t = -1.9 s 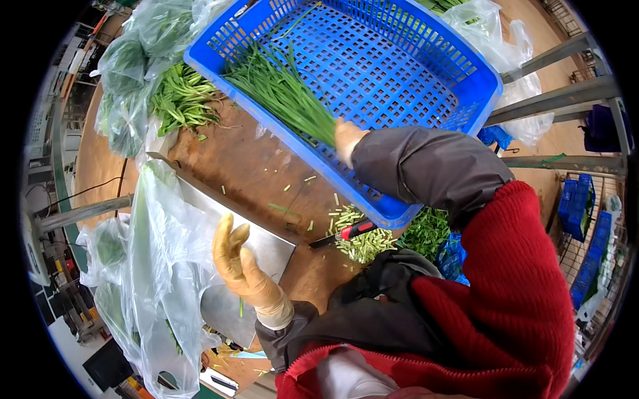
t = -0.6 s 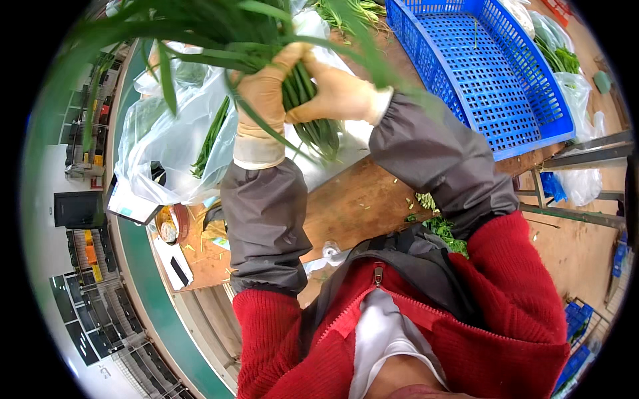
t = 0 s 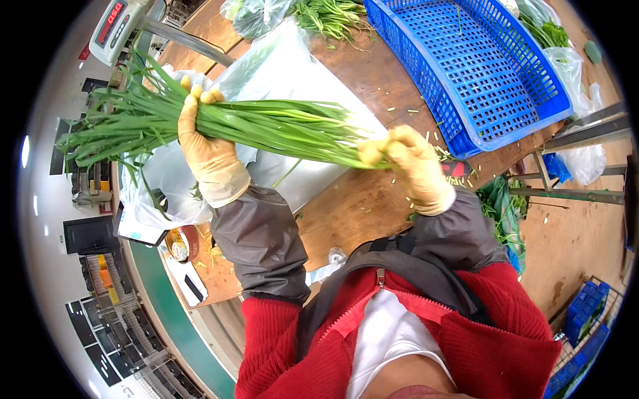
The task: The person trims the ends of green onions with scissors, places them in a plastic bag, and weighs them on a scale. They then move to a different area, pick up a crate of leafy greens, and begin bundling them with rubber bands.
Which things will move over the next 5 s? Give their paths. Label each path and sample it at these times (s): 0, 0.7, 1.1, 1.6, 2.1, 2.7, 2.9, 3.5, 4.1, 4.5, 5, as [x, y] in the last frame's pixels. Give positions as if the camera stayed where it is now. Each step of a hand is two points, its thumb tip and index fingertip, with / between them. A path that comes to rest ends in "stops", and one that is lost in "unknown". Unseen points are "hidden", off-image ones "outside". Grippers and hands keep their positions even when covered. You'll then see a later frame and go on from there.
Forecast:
bunch of green onions: [240, 124] [248, 149] [264, 144] [256, 155] [249, 164] [280, 156] [325, 148] [335, 167] [328, 180] [290, 254] [344, 246]
clear plastic bag of green onions: [255, 80] [255, 80] [255, 80] [255, 80] [255, 80] [179, 172] [233, 134] [254, 126] stops
red and black handled knife: [452, 169] [452, 169] [452, 169] [452, 169] [452, 169] [452, 169] [452, 169] [452, 169] [452, 169] [452, 169] [420, 167]
left hand: [191, 102]/[186, 85] [185, 137]/[177, 109] [188, 133]/[180, 108] [193, 143]/[185, 118] [195, 149]/[186, 125] [184, 105]/[194, 90] [217, 179]/[224, 164] [362, 235]/[372, 224] [329, 261]/[344, 257] [247, 282]/[232, 269] [353, 251]/[350, 234]
right hand: [385, 148]/[380, 144] [427, 184]/[428, 177] [406, 168]/[396, 158] [386, 166]/[371, 163] [407, 173]/[400, 172] [296, 218]/[287, 198] [326, 175]/[318, 171] [354, 204]/[341, 180] [337, 223]/[322, 221] [278, 279]/[259, 265] [430, 168]/[429, 163]

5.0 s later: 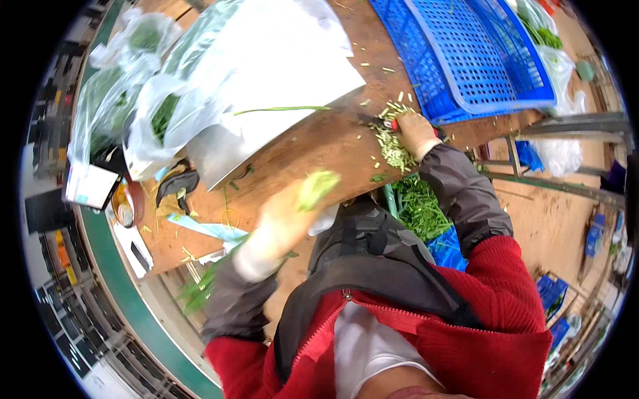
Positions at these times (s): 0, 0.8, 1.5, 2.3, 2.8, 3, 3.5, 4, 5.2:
bunch of green onions: [305, 198] [317, 204] [324, 238] [154, 341] [157, 306] [144, 290] [137, 284] [169, 283] [197, 279]
red and black handled knife: [393, 125] [383, 174] [384, 97] stops
yellow rubber band: hidden hidden hidden hidden [129, 200] [123, 243] [131, 253] [158, 245] [162, 260]
left hand: [315, 204]/[312, 184] [364, 174]/[360, 172] [345, 221]/[343, 216] [138, 356]/[138, 355] [149, 297]/[151, 295] [136, 281]/[137, 276] [131, 278]/[133, 271] [161, 273]/[163, 262] [207, 253]/[208, 235]
right hand: [403, 129]/[402, 124] [385, 177]/[392, 177] [313, 217]/[296, 200] [182, 241]/[180, 240] [126, 197]/[130, 199] [123, 245]/[127, 245] [129, 253]/[134, 254] [158, 248]/[163, 250] [170, 285]/[139, 240]

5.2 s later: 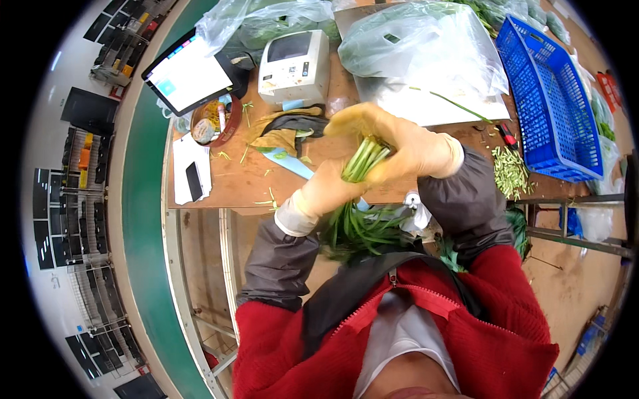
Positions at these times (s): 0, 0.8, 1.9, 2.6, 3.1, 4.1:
bunch of green onions: [357, 204] [421, 181] [394, 52] hidden hidden hidden
empty blue plastic crate: [547, 105] [547, 105] [547, 105] [547, 105] [547, 105] [561, 86]
clear plastic bag of green onions: [419, 52] [419, 52] [421, 37] [416, 49] [416, 49] [403, 27]
yellow rubber band: [369, 152] [445, 156] hidden hidden hidden hidden
left hand: [365, 187]/[370, 171] [386, 196]/[391, 138] [404, 63]/[398, 29] [308, 78]/[309, 72] [277, 190]/[281, 184] [340, 11]/[350, 4]
right hand: [361, 184]/[334, 119] [449, 128]/[443, 122] [420, 17]/[420, 16] outside unknown

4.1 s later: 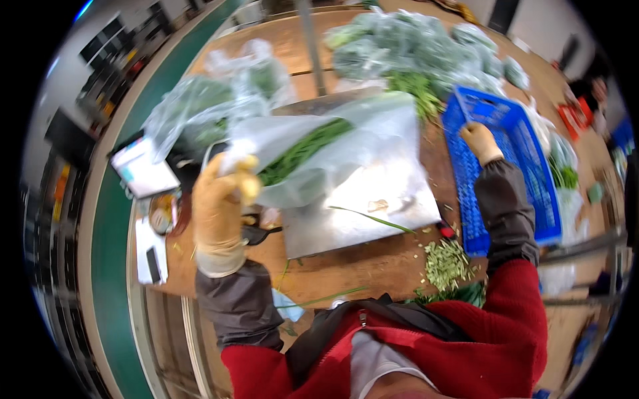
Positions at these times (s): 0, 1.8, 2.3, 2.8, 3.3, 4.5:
empty blue plastic crate: [509, 165] [489, 174] stops
clear plastic bag of green onions: [324, 150] [350, 183] [333, 189] [333, 189] [333, 189] [337, 197]
left hand: [234, 178]/[251, 157] [378, 171]/[384, 160] [217, 226]/[212, 217] [233, 228]/[235, 222] [230, 230]/[232, 224] [366, 189]/[360, 188]
right hand: [456, 132]/[459, 134] [412, 126]/[409, 122] [311, 192]/[305, 179] [231, 224]/[236, 221] [230, 223]/[232, 222] [319, 291]/[316, 280]

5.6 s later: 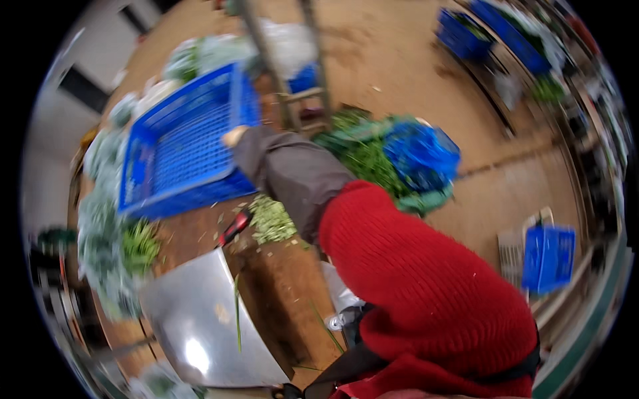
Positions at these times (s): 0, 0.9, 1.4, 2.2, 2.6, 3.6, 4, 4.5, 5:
empty blue plastic crate: [188, 145] [456, 205] [571, 230] [556, 261] [567, 245] stops
red and black handled knife: [235, 227] [235, 227] [235, 227] [235, 227] [235, 227] [255, 180] [356, 93] [339, 269] hidden
pile of cut stem ends: [272, 219] [272, 219] [272, 219] [272, 219] [272, 219] [285, 188] [347, 154] hidden hidden
left hand: [181, 364]/[174, 361] [340, 299]/[329, 256] [455, 287]/[452, 278] [393, 315]/[390, 313] [309, 265]/[291, 267] [328, 166]/[309, 162] [307, 180]/[290, 175] [355, 277]/[341, 278] [332, 258]/[331, 258]
right hand: [225, 153]/[226, 148] [513, 298]/[510, 280] [576, 305]/[571, 302] [565, 302]/[566, 307] [488, 187]/[481, 178] [265, 192]/[259, 201] [365, 96]/[351, 89] [361, 214]/[344, 205] [381, 211]/[376, 210]

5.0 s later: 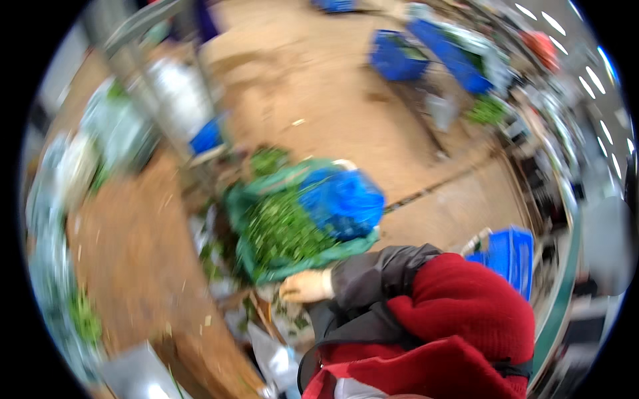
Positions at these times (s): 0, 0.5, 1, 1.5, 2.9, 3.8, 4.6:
empty translucent plastic bag: hidden [493, 73] [493, 73] [493, 73] [506, 81] [500, 88] [500, 88]
left hand: [248, 342]/[248, 340] [354, 214]/[354, 212] [408, 179]/[402, 176] [389, 107]/[387, 107] [395, 49]/[396, 51] [416, 48]/[416, 50] [417, 30]/[418, 31]
right hand: [287, 300]/[283, 295] [454, 236]/[449, 228] [475, 206]/[472, 203] [460, 114]/[456, 115] [524, 90]/[526, 92] [469, 76]/[463, 77] [437, 57]/[433, 59]

